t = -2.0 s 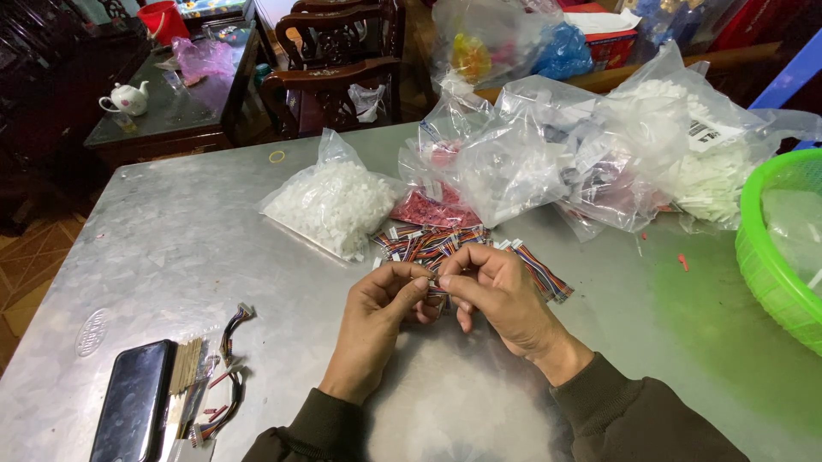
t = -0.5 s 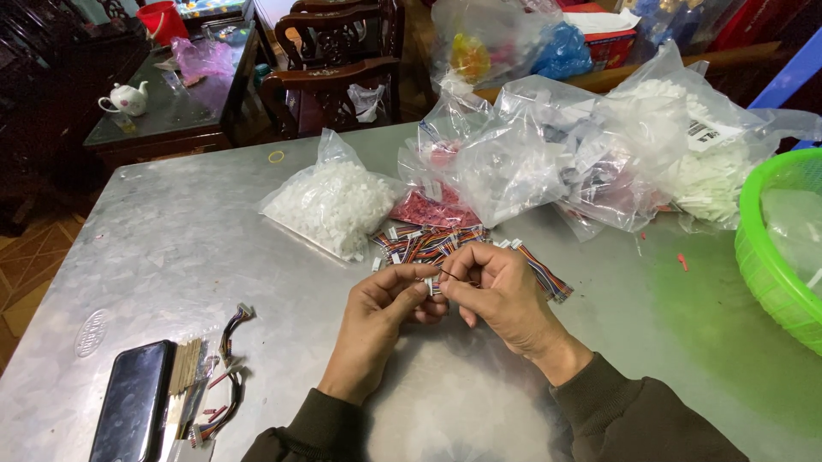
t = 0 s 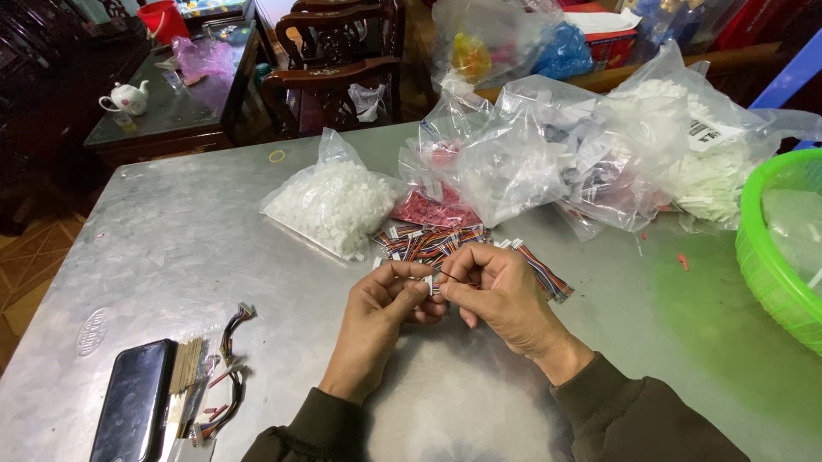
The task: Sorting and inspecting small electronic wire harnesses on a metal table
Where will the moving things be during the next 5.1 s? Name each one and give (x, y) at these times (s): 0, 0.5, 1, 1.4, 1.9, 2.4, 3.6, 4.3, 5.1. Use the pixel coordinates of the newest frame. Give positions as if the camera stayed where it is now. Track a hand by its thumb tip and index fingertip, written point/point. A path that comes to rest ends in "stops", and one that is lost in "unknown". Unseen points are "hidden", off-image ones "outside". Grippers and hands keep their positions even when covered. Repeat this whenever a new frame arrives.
multicolored wire harness with white connectors: hidden hidden hidden hidden hidden hidden (455, 247) (447, 271) (449, 254)
left hand: (428, 283)/(433, 274) (426, 283)/(431, 274) (428, 284)/(433, 276) (428, 285)/(433, 279) (429, 284)/(435, 278) (430, 285)/(434, 279) (412, 292)/(404, 294) (423, 283)/(424, 278) (431, 288)/(429, 254)
right hand: (438, 284)/(455, 291) (440, 283)/(455, 290) (438, 282)/(452, 291) (439, 283)/(451, 289) (445, 288)/(458, 294) (436, 286)/(454, 291) (480, 262)/(484, 267) (459, 269)/(455, 266) (453, 265)/(455, 256)

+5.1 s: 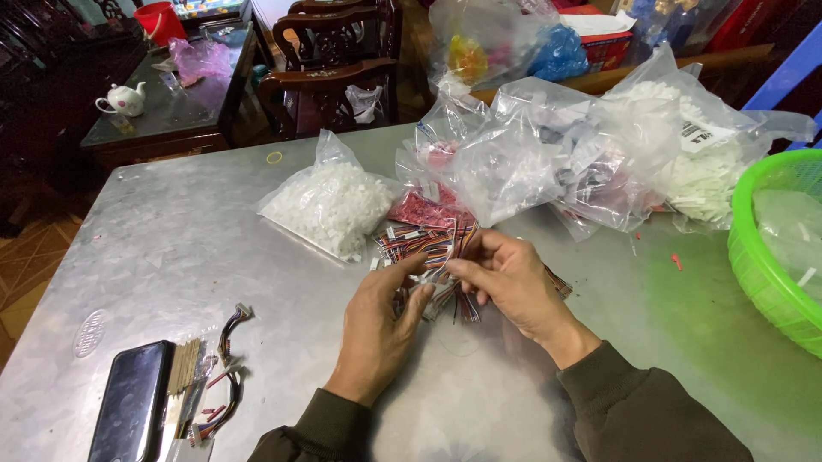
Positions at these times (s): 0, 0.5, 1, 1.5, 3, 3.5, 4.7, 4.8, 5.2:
multicolored wire harness with white connectors: (444, 255) (427, 260) (444, 255) (455, 268) (456, 251) (471, 254) (452, 264) (448, 265) (447, 269)
small white connector housing: hidden hidden hidden hidden hidden (429, 286) (412, 272) stops
left hand: (427, 289)/(425, 255) (404, 281)/(413, 285) (430, 285)/(432, 295) (442, 301)/(440, 315) (424, 316)/(418, 308) (432, 289)/(429, 276) (414, 278)/(417, 256) (411, 274)/(416, 264) (410, 274)/(421, 260)
right hand: (449, 266)/(450, 257) (454, 262)/(458, 262) (434, 280)/(433, 281) (435, 281)/(436, 281) (446, 265)/(449, 264) (441, 265)/(445, 259) (431, 277)/(435, 283) stops

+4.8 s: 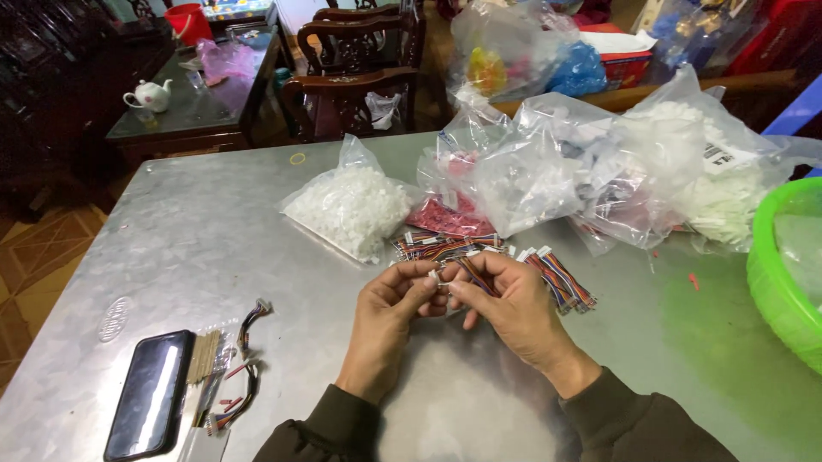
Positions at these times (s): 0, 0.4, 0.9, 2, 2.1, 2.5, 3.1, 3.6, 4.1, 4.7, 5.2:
multicolored wire harness with white connectors: (470, 271) (469, 275) (464, 281) (469, 272) (470, 272) (469, 275) (456, 279) (463, 275) (462, 277) (452, 274) (445, 269)
left hand: (433, 278)/(437, 269) (433, 277)/(443, 265) (434, 279)/(439, 274) (441, 286)/(442, 270) (441, 289)/(441, 270) (443, 289)/(444, 270) (437, 284)/(439, 277) (444, 290)/(443, 274) (446, 292)/(447, 274) (437, 282)/(444, 261) (432, 277)/(437, 263)
right hand: (452, 284)/(451, 284) (452, 286)/(451, 286) (447, 291)/(450, 292) (456, 284)/(463, 286) (459, 287)/(459, 286) (458, 290)/(463, 292) (451, 290)/(457, 293) (456, 288)/(461, 289) (456, 291)/(468, 293) (448, 277)/(452, 275) (446, 273)/(447, 274)

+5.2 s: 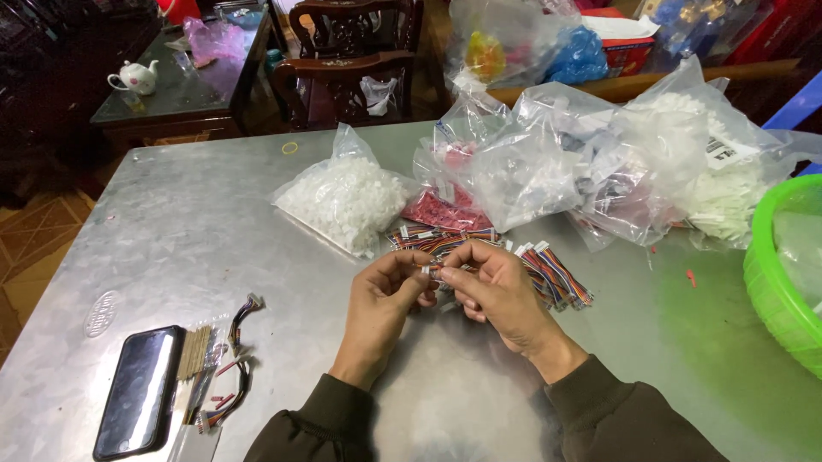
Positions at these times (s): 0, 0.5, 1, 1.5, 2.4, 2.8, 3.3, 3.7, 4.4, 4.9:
right hand: (442, 271)/(443, 271) (439, 279)/(442, 274) (444, 281)/(452, 276) (446, 283)/(460, 278) (438, 280)/(448, 279) (440, 281)/(451, 278) (444, 284)/(459, 279) (439, 285)/(449, 280) (438, 282)/(444, 279) (440, 279)/(452, 279)

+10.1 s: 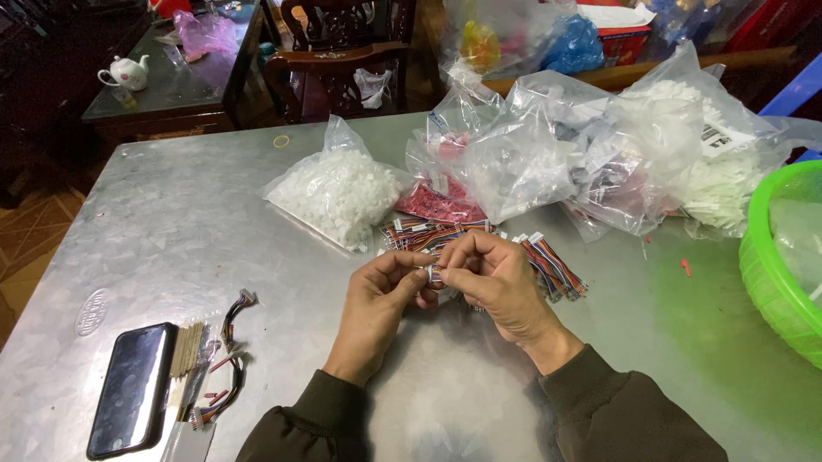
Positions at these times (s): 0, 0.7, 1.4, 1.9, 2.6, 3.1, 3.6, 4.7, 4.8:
multicolored wire harness with white connectors: (439, 272) (438, 275) (436, 274) (435, 274) (516, 312) (516, 312) (516, 312) (467, 274) (469, 277)
multicolored wire harness with white connectors: hidden hidden hidden hidden (452, 255) (460, 255) (446, 241) (426, 254) (429, 258)
left hand: (427, 271)/(434, 258) (427, 270)/(435, 258) (424, 269)/(434, 258) (425, 269)/(435, 260) (397, 285)/(419, 269) (426, 294)/(428, 272) (437, 292)/(442, 282) (411, 274)/(415, 255) (406, 283)/(416, 256)
right hand: (438, 275)/(451, 273) (441, 282)/(449, 280) (438, 277)/(450, 276) (433, 277)/(446, 275) (492, 251)/(493, 250) (485, 260)/(483, 258) (487, 238)/(490, 242) (454, 281)/(462, 267) (460, 285)/(465, 268)

